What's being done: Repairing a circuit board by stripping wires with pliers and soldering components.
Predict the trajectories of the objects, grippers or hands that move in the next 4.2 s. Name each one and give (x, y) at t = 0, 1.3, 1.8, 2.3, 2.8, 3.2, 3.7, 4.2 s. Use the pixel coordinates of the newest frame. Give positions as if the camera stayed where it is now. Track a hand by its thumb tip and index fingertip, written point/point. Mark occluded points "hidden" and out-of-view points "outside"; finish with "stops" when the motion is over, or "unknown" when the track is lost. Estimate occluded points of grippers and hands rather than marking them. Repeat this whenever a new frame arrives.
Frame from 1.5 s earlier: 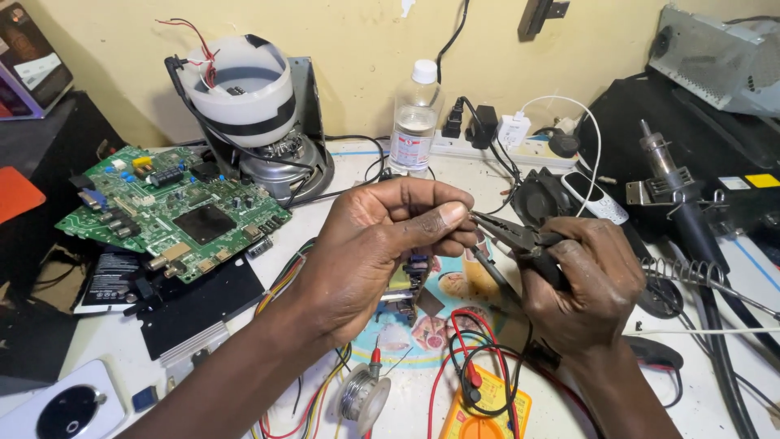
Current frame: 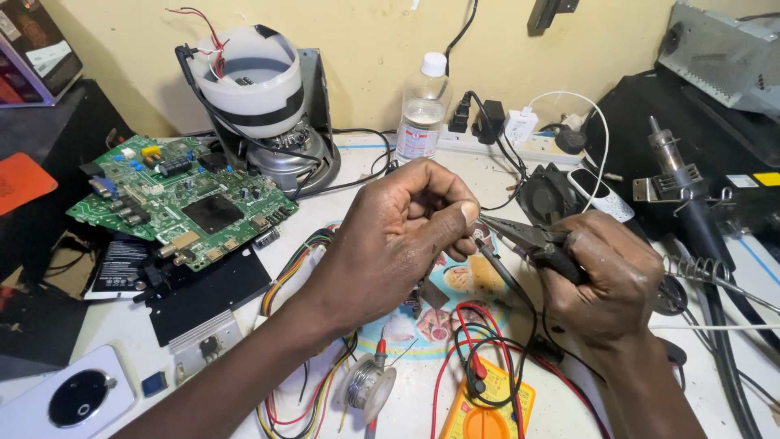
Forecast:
black-handled needle-nose pliers: (536, 241) (525, 246) (489, 245) (488, 262) stops
yellow power supply circuit board with colored wires: (412, 301) (412, 301) (412, 301) (412, 301) (412, 301) (422, 237) (469, 215) (463, 213)
small component with thin wire leads: (478, 215) (468, 216) (462, 203) (483, 219) (459, 209) (454, 242) (513, 206) (504, 206)
left hand: (473, 211)/(468, 215) (458, 218)/(451, 228) (448, 192)/(448, 200) (466, 219)/(473, 225) (437, 203)/(448, 188) (411, 194)/(421, 169) (456, 174)/(441, 159) (442, 183)/(435, 166)
right hand: (551, 247)/(555, 258) (535, 250)/(542, 260) (475, 255)/(505, 265) (486, 234)/(498, 216) (484, 239)/(470, 230) (463, 246)/(465, 242) (520, 207)/(524, 202) (508, 211)/(516, 204)

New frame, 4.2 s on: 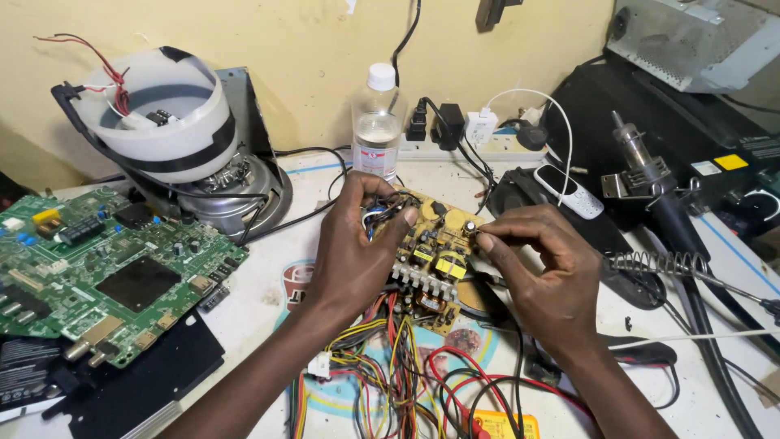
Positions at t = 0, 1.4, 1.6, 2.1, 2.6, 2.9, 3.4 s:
yellow power supply circuit board with colored wires: (433, 254) (438, 274) (438, 274) (437, 279) (431, 276) stops
small component with thin wire leads: (475, 230) (456, 244) (455, 245) (454, 245) (446, 240) (442, 243) (440, 245)
left hand: (404, 213)/(393, 193) (448, 247)/(450, 239) (451, 247)/(451, 242) (437, 242)/(445, 231) (437, 239)/(433, 222) (437, 238)/(437, 212) (437, 238)/(437, 213)
right hand: (481, 236)/(488, 227) (462, 248)/(468, 238) (459, 251)/(465, 240) (463, 248)/(467, 243) (455, 245)/(457, 244) (446, 248)/(449, 251) (444, 250)/(446, 252)

